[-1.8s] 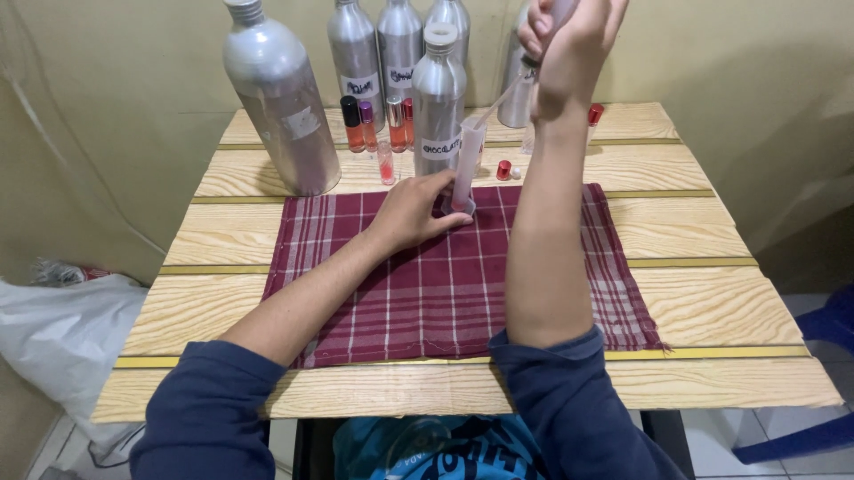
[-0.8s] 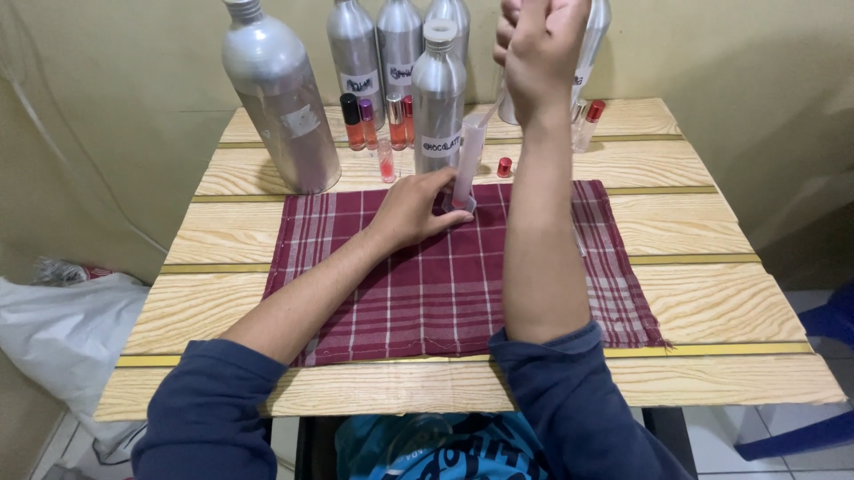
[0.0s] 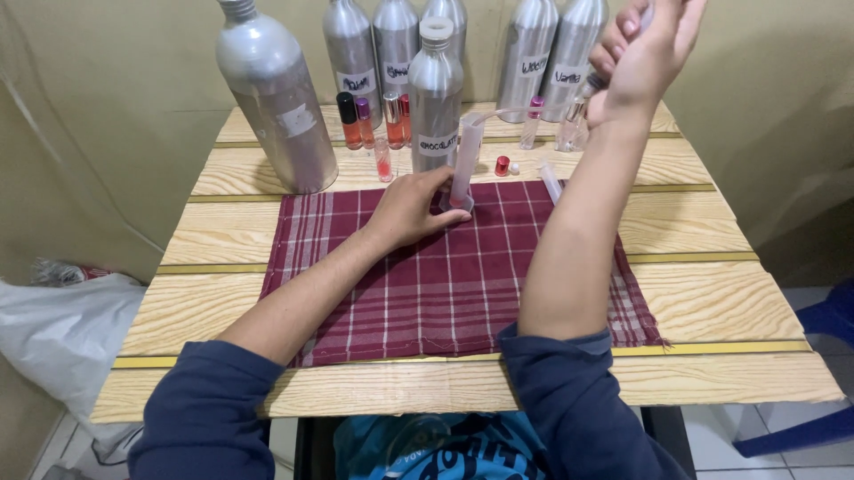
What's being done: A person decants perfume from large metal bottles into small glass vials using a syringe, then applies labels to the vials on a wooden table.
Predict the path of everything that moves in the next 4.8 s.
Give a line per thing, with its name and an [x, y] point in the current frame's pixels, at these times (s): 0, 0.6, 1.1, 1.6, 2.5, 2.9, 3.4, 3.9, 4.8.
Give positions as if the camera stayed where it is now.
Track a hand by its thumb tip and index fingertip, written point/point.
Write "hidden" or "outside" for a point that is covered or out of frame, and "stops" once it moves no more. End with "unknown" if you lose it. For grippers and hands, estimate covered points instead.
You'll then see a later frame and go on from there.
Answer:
clear syringe with long needle: [622, 48] [645, 74] [635, 82] [651, 96] [673, 75] [646, 80] [596, 148] [567, 174] [567, 174]
right hand: outside [685, 14]/[672, 32] [695, 32]/[658, 40] [697, 34]/[664, 48] [736, 21]/[697, 30] [632, 27]/[648, 18] [580, 119]/[581, 99] [577, 106]/[583, 90] [470, 146]/[455, 125]

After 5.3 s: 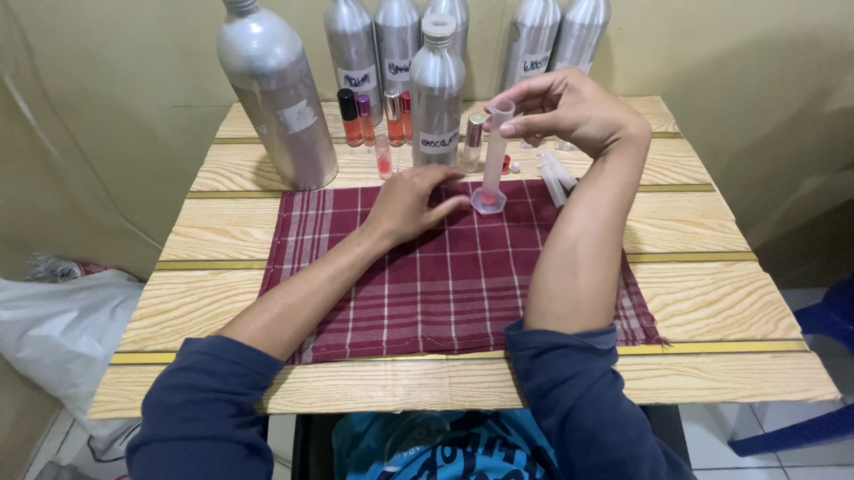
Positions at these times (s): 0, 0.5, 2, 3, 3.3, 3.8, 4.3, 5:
translucent plastic measuring cylinder: [495, 157] [499, 156] [505, 153] [511, 151] [512, 154] [511, 151] stops
small uncapped glass vial with red liquid: [383, 157] [381, 154] [448, 178] stops
left hand: [467, 201]/[464, 175] [395, 143]/[368, 102] [462, 202]/[459, 163] [454, 204]/[456, 165] stops
right hand: [502, 134]/[489, 112] [503, 141]/[501, 123] [486, 181]/[494, 172] [512, 170]/[506, 141] [517, 166]/[506, 143] [509, 163]/[502, 145] stops

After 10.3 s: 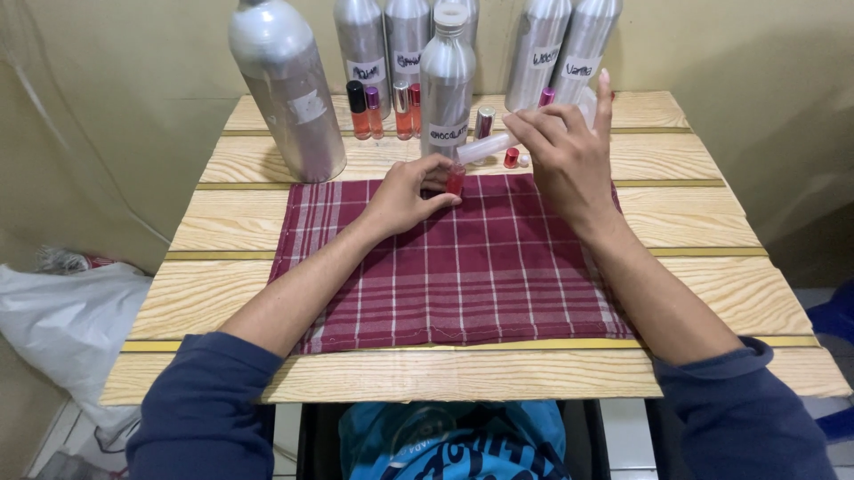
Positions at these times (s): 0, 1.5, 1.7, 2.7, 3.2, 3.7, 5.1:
translucent plastic measuring cylinder: [518, 135] [517, 122] [517, 123] [515, 122] [516, 123] [541, 132] [535, 137]
small uncapped glass vial with red liquid: [455, 181] [457, 182] [457, 183] [456, 184] [459, 184] [458, 182] [397, 150]
left hand: [460, 204]/[458, 168] [459, 205]/[464, 167] [459, 206]/[464, 168] [459, 206]/[464, 168] [460, 205]/[464, 168] [460, 205]/[462, 167] [406, 164]/[398, 141]
right hand: [524, 124]/[507, 115] [508, 111]/[500, 112] [507, 110]/[500, 113] [506, 112]/[500, 113] [511, 111]/[500, 112] [522, 124]/[518, 133] [514, 145]/[508, 143]

